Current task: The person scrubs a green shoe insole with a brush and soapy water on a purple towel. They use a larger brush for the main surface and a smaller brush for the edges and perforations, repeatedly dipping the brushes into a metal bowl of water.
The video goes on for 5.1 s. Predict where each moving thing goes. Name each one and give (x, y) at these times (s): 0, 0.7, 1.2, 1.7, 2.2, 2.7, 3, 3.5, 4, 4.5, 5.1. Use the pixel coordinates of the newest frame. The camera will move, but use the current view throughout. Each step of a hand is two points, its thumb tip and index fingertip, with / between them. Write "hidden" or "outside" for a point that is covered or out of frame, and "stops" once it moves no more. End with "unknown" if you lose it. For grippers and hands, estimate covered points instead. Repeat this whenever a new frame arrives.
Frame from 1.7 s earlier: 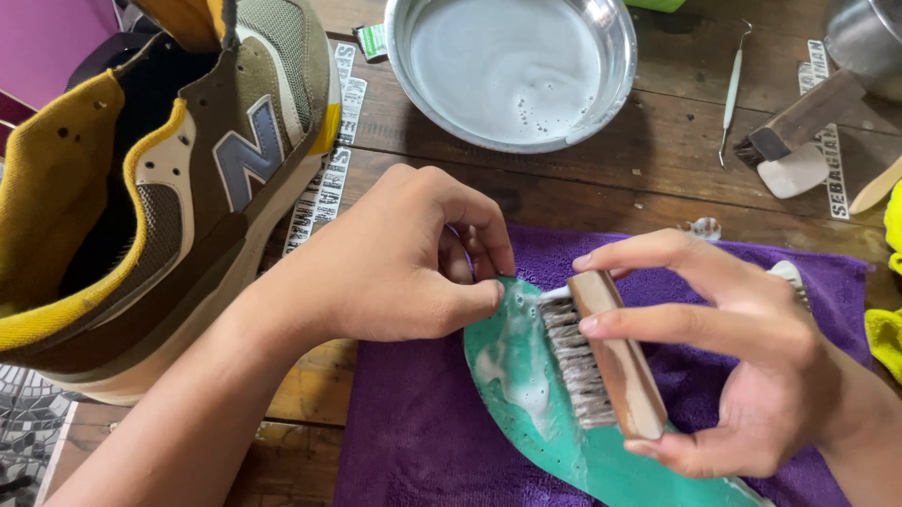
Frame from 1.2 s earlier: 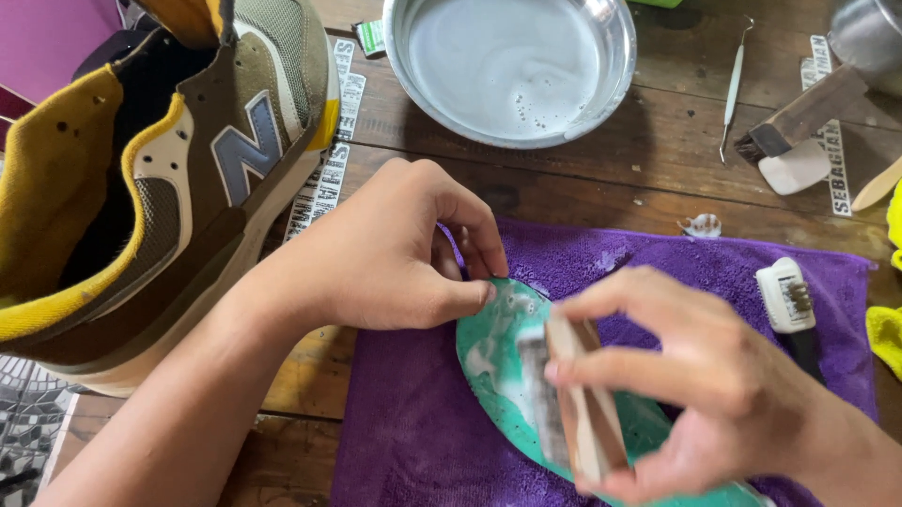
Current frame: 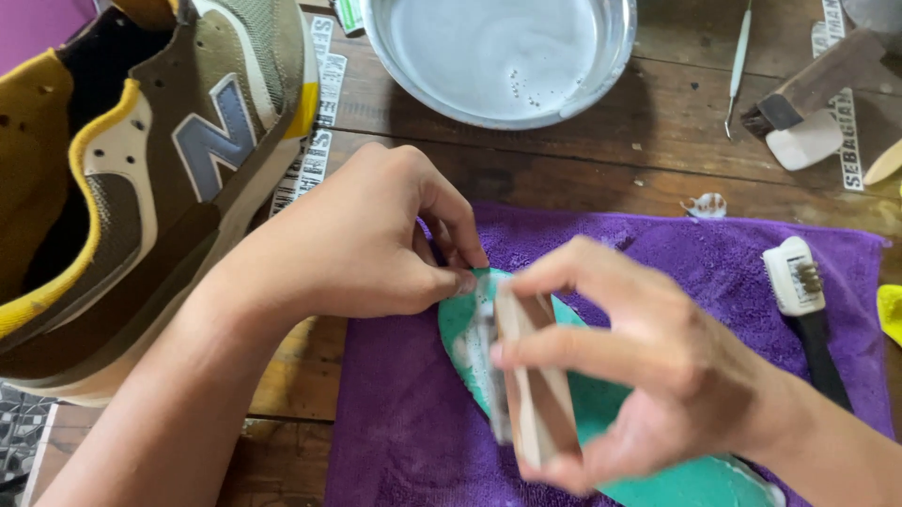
large wooden bristle brush: (528, 377) (521, 337) (499, 374) (509, 386) (566, 356) (611, 389) (647, 391) (733, 492) outside outside outside
left hand: (459, 281)/(476, 281) (430, 271)/(474, 285) (441, 280)/(474, 286) (427, 274)/(471, 288) (460, 284)/(466, 288) (462, 288)/(467, 290) (468, 293)/(467, 294) (463, 293)/(465, 292) (463, 291)/(461, 286) (460, 294)/(459, 287) (455, 283)/(474, 280)
right hand: (518, 442)/(501, 352) (504, 412)/(514, 306) (484, 460)/(479, 349) (499, 475)/(493, 365) (552, 433)/(555, 323) (609, 455)/(585, 373) (644, 463)/(621, 381) outside/(708, 494) outside/(763, 497) outside outside/(893, 497)

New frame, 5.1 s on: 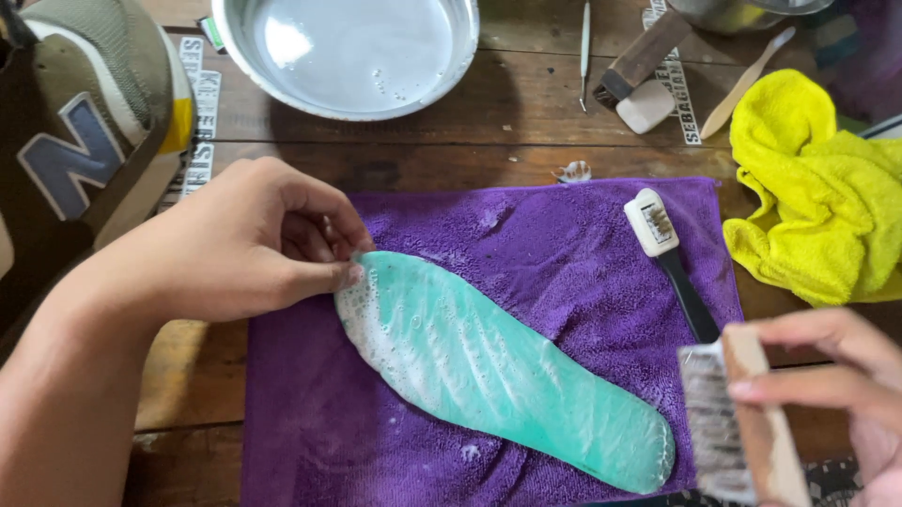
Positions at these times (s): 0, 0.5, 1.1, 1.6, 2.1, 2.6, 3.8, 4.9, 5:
green shoe insole: (496, 370) (502, 376) (502, 369) (485, 363) (467, 361) (456, 355) (449, 346) (478, 355) (475, 360)
large wooden bristle brush: (743, 420) (527, 202) (549, 160) stops
small white brush with black handle: (669, 262) (669, 262) (680, 261) (589, 246) (421, 253) (488, 335) (453, 248) (444, 265) (447, 276)
left hand: (344, 270)/(368, 266) (348, 277)/(362, 274) (345, 273)/(362, 274) (337, 270)/(360, 269) (326, 270)/(352, 282) (300, 270)/(350, 283) (312, 268)/(351, 281) (333, 270)/(360, 285) (337, 271)/(353, 279)
right hand: (827, 479)/(747, 392) (547, 280)/(551, 175) (692, 299)/(705, 282) (611, 256)/(603, 235) (463, 228)/(433, 234) (519, 316)/(498, 312) (486, 236)/(467, 231) (473, 249)/(460, 251) (469, 261)/(462, 263)

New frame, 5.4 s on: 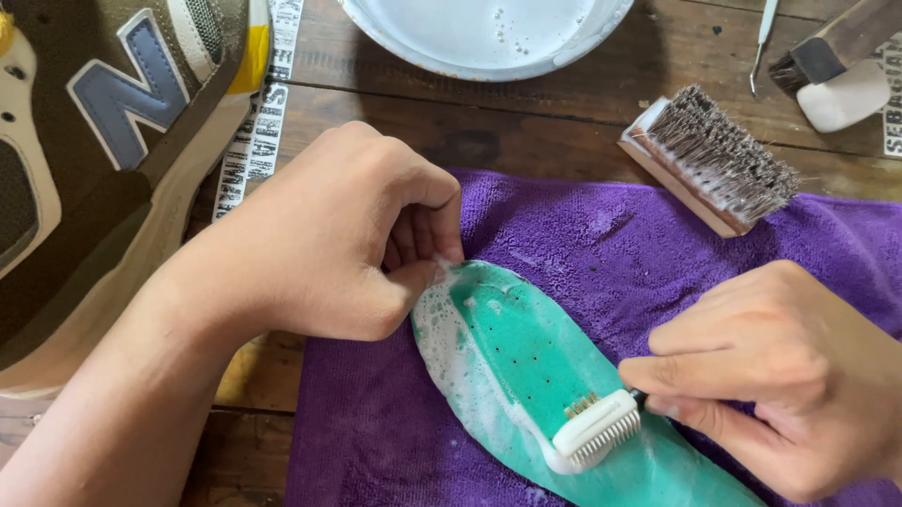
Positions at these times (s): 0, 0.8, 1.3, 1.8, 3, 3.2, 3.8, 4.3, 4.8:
green shoe insole: (571, 408) (566, 406) (574, 418) (584, 416) (560, 415) (563, 418) (558, 424) (552, 387) (551, 389)
small white brush with black handle: (620, 413) (550, 300) (632, 424) (580, 284) (556, 280) (561, 296) (629, 416) (610, 269) (554, 296)
left hand: (410, 275)/(436, 284) (447, 287)/(449, 295) (447, 285)/(456, 288) (440, 286)/(458, 302) (453, 281)/(469, 297) (461, 288)/(472, 289) (468, 288)/(469, 292) (456, 215)/(481, 216) (457, 225)/(482, 222)
right hand: (640, 390)/(624, 386) (583, 297)/(582, 274) (659, 404)/(666, 411) (608, 275)/(594, 263) (614, 259)/(579, 259) (612, 280)/(582, 276) (680, 394)/(635, 392) (650, 263)/(630, 253) (596, 290)/(575, 282)

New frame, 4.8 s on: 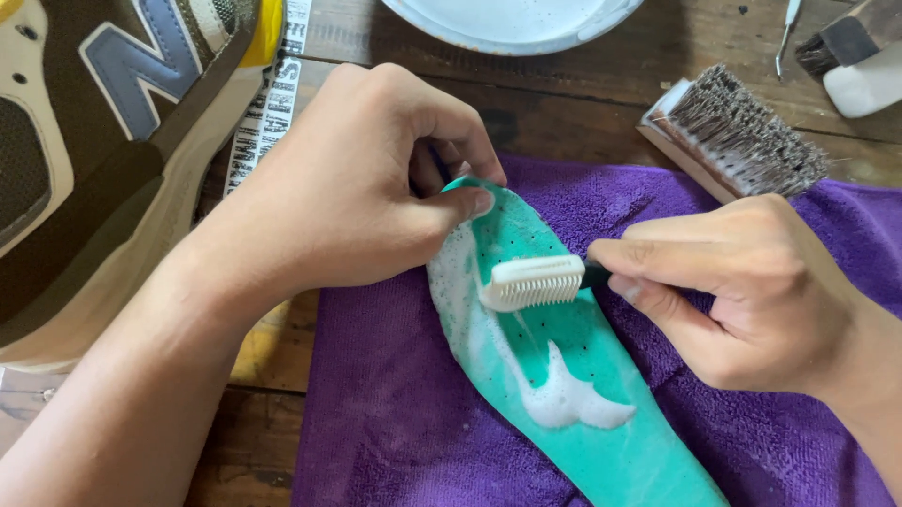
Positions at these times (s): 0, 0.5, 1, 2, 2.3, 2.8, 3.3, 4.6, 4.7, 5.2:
green shoe insole: (567, 369) (565, 367) (569, 362) (556, 353) (555, 353) (546, 357) (544, 357) (531, 355) (528, 350) (539, 351)
small white brush with black handle: (569, 277) (643, 407) (685, 408) (679, 420) (627, 275) (616, 330) outside (610, 402) (628, 443) (669, 295)
left hand: (473, 202)/(499, 200) (481, 206)/(500, 202) (483, 207)/(498, 204) (463, 182)/(480, 182) (467, 182)/(486, 180) (474, 185)/(492, 172) (467, 176)/(489, 170) (446, 193)/(477, 192) (452, 189)/(479, 185) (468, 186)/(488, 182)
right hand: (613, 271)/(591, 263) (678, 389)/(657, 387) (723, 387)/(679, 389) (707, 404)/(676, 408) (683, 292)/(626, 230) (668, 326)/(629, 304) (742, 497)/(700, 459) (651, 396)/(616, 361) (677, 438)/(631, 397) (714, 293)/(681, 279)

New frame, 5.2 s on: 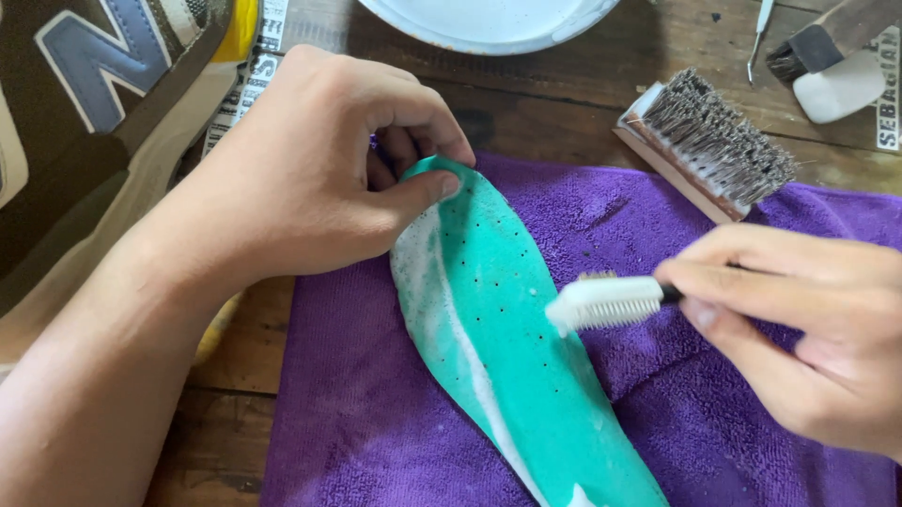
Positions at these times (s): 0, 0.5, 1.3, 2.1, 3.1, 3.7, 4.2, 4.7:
green shoe insole: (514, 352) (514, 350) (507, 339) (516, 359) (507, 351) (511, 357) (507, 344) (467, 285)
small white brush with black handle: (645, 296) (628, 317) (633, 246) (629, 354) (603, 263) (590, 307) (607, 462) (620, 475)
left hand: (444, 185)/(464, 181) (449, 191)/(468, 179) (443, 190)/(463, 174) (456, 179)/(467, 178) (448, 191)/(470, 179) (451, 186)/(475, 178) (449, 169)/(466, 170) (374, 143)/(391, 136)
right hand: (689, 294)/(657, 280) (668, 310)/(635, 295) (671, 255)/(643, 231) (651, 331)/(624, 334) (631, 261)/(625, 247) (621, 305)/(602, 288) (644, 449)/(610, 428) (650, 449)/(628, 432)

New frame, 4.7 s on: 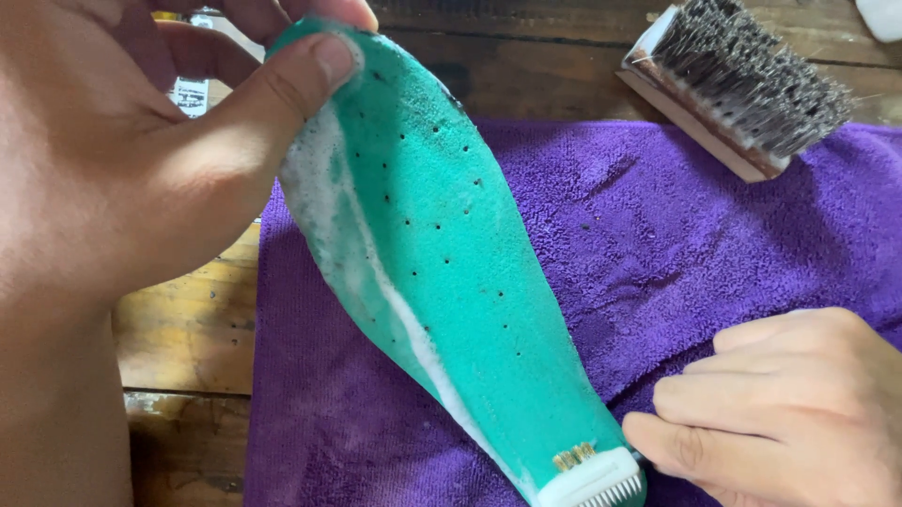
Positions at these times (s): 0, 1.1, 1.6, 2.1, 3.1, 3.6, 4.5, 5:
green shoe insole: (448, 268) hidden hidden (461, 288) (503, 311) (566, 352) (496, 259) (476, 270)
large wooden bristle brush: (733, 89) (733, 89) (733, 89) (733, 89) (760, 61) outside outside outside
small white brush with black handle: (620, 476) (661, 457) (630, 447) (671, 444) (836, 368) stops
right hand: (657, 445)/(634, 423) (680, 434)/(665, 411) (644, 424)/(634, 400) (701, 430)/(651, 401) (801, 152)/(872, 87) unknown

